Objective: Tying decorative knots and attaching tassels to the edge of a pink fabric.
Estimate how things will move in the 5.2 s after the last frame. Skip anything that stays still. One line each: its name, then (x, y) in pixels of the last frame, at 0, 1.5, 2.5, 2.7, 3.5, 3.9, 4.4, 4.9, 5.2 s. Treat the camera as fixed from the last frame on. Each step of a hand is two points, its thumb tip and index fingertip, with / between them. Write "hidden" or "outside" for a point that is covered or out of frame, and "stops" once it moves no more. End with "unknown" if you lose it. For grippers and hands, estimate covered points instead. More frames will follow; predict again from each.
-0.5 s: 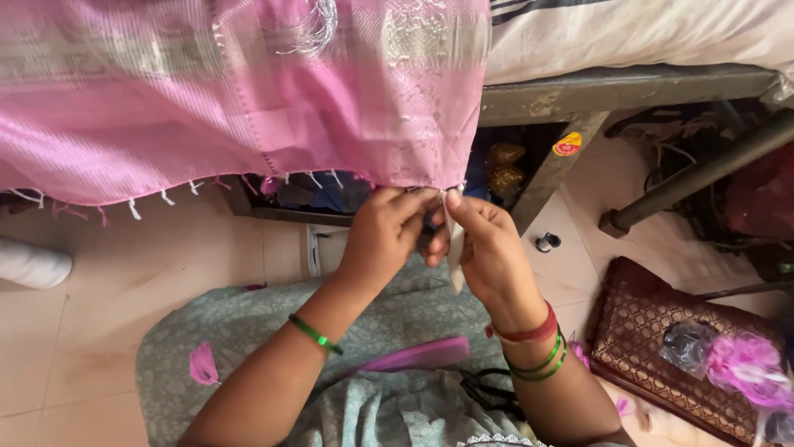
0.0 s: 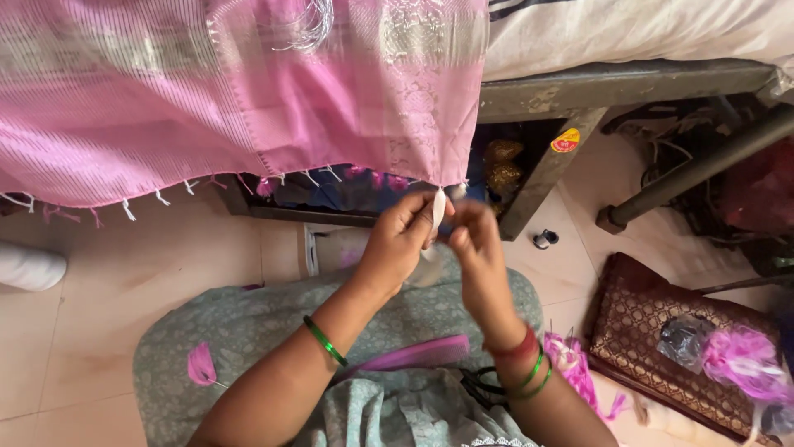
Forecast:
pink comb: (419, 353) (493, 205) (510, 213) (510, 216) (409, 354) (417, 351) stops
white thread tassel: (435, 221) (416, 221) (425, 220) (425, 223) (421, 244) (440, 227) (441, 217) (439, 220) (433, 232)
left hand: (439, 206)/(450, 214) (429, 164)/(441, 181) (441, 172)/(446, 186) (442, 171)/(446, 182) (444, 195)/(455, 204) (439, 219)/(447, 222) (448, 184)/(453, 200) (435, 212)/(423, 207) (447, 196)/(448, 193)
right hand: (455, 220)/(440, 220) (478, 223)/(453, 207) (505, 205)/(480, 204) (496, 216)/(481, 209) (433, 349)/(414, 324) (445, 182)/(436, 193) (446, 206)/(441, 199) (450, 187)/(442, 187) (456, 205)/(443, 194)

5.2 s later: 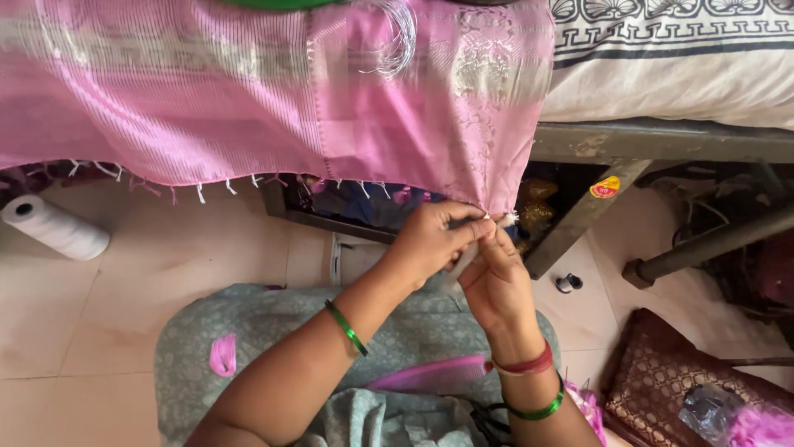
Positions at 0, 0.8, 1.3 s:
right hand: (492, 230)/(480, 217) (405, 54)/(413, 31) (513, 184)/(525, 184)

